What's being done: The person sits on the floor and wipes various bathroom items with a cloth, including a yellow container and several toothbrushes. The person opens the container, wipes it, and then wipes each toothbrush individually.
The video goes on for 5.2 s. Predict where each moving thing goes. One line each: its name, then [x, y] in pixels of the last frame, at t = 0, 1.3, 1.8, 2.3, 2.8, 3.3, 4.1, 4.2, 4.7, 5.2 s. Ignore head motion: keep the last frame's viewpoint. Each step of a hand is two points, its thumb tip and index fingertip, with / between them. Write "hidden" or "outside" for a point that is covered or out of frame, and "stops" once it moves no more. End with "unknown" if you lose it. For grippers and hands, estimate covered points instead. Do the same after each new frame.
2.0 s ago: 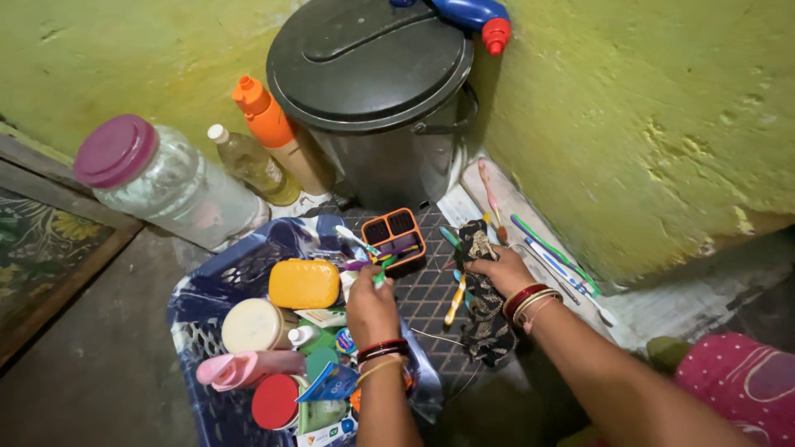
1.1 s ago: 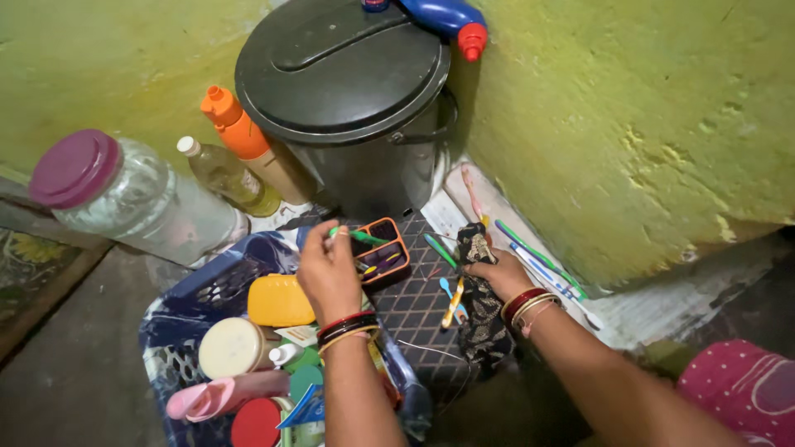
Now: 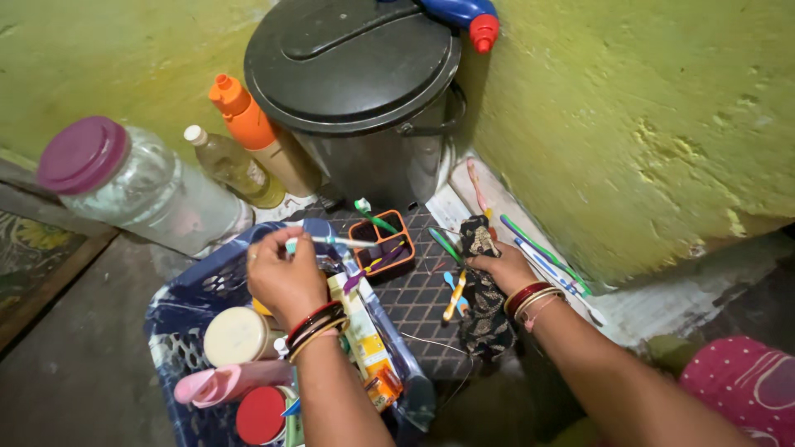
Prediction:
black patterned cloth: [483, 293] [488, 293] [485, 298] [496, 298] [586, 235] [643, 231] [535, 246] [518, 243] [462, 247] [487, 288]
yellow toothbrush: [456, 296] [456, 296] [456, 296] [449, 227] [584, 286] [580, 235] [533, 233] [515, 230] [459, 194] [475, 195]
white and teal toothbrush: [333, 241] [383, 239] stops
left hand: [304, 238]/[297, 234] [351, 263]/[334, 260] [329, 266]/[304, 260] [460, 285]/[453, 268] [595, 352]/[584, 336] [553, 352]/[578, 363] [415, 284]/[448, 264] [400, 280]/[433, 256] [366, 276]/[402, 238] [389, 321]/[435, 255]
right hand: [471, 262]/[469, 255] [477, 260]/[474, 251] [474, 256]/[470, 248] [493, 238]/[487, 218] [615, 219]/[615, 156] [766, 107]/[688, 100] [574, 161]/[522, 179] [547, 160]/[504, 176] [456, 194]/[435, 202] [467, 248]/[442, 258]

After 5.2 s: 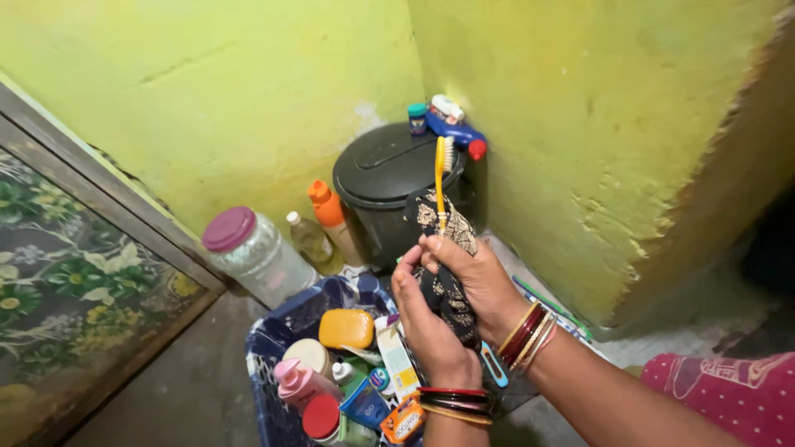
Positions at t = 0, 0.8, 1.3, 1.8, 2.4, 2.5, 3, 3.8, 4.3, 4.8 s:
black patterned cloth: [446, 261] [408, 311] [367, 355] [362, 366] [386, 343] [396, 336] [451, 243] [391, 270] [335, 380] [285, 392]
yellow toothbrush: [442, 221] [358, 267] [320, 326] [311, 343] [271, 340] [269, 346] [297, 332] [340, 310] [267, 367] [310, 294]
left hand: [398, 276]/[422, 250] [366, 283]/[384, 272] [288, 317]/[314, 298] [259, 328]/[281, 309] [278, 322]/[290, 306] [285, 320]/[289, 306] [467, 296]/[458, 273] [363, 281]/[385, 287] [232, 354]/[249, 334] [269, 305]/[276, 274]
right hand: [434, 238]/[424, 247] [395, 347]/[380, 317] [380, 397]/[378, 344] [387, 402]/[385, 357] [409, 364]/[399, 327] [418, 344]/[408, 305] [466, 253]/[461, 222] [394, 306]/[378, 276] [363, 426]/[347, 372] [340, 441]/[305, 393]

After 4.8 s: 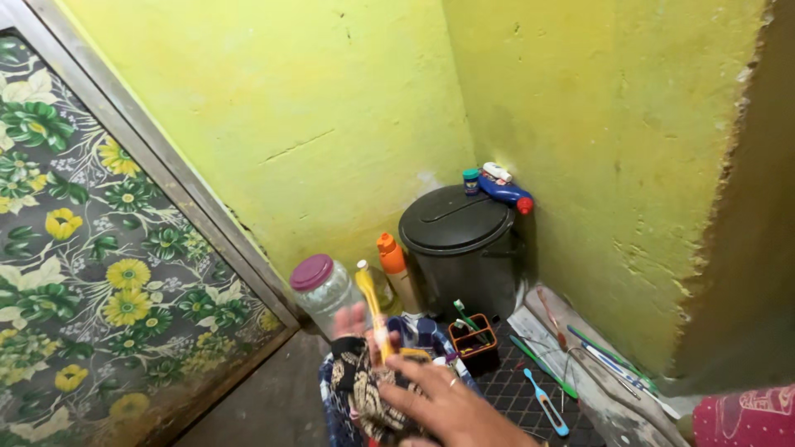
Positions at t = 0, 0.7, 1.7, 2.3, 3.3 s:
black patterned cloth: [369, 387] [445, 327] [445, 316] [390, 380] [432, 338]
yellow toothbrush: [379, 328] [450, 270] [428, 303] [390, 330] [427, 295]
left hand: [350, 331]/[356, 306] [447, 306]/[447, 278] [431, 343]/[440, 327] [345, 356]/[379, 303] [382, 345]/[416, 289]
right hand: [409, 433]/[383, 390] [471, 341]/[449, 299] [463, 330]/[448, 308] [417, 426]/[390, 387] [460, 375]/[433, 333]

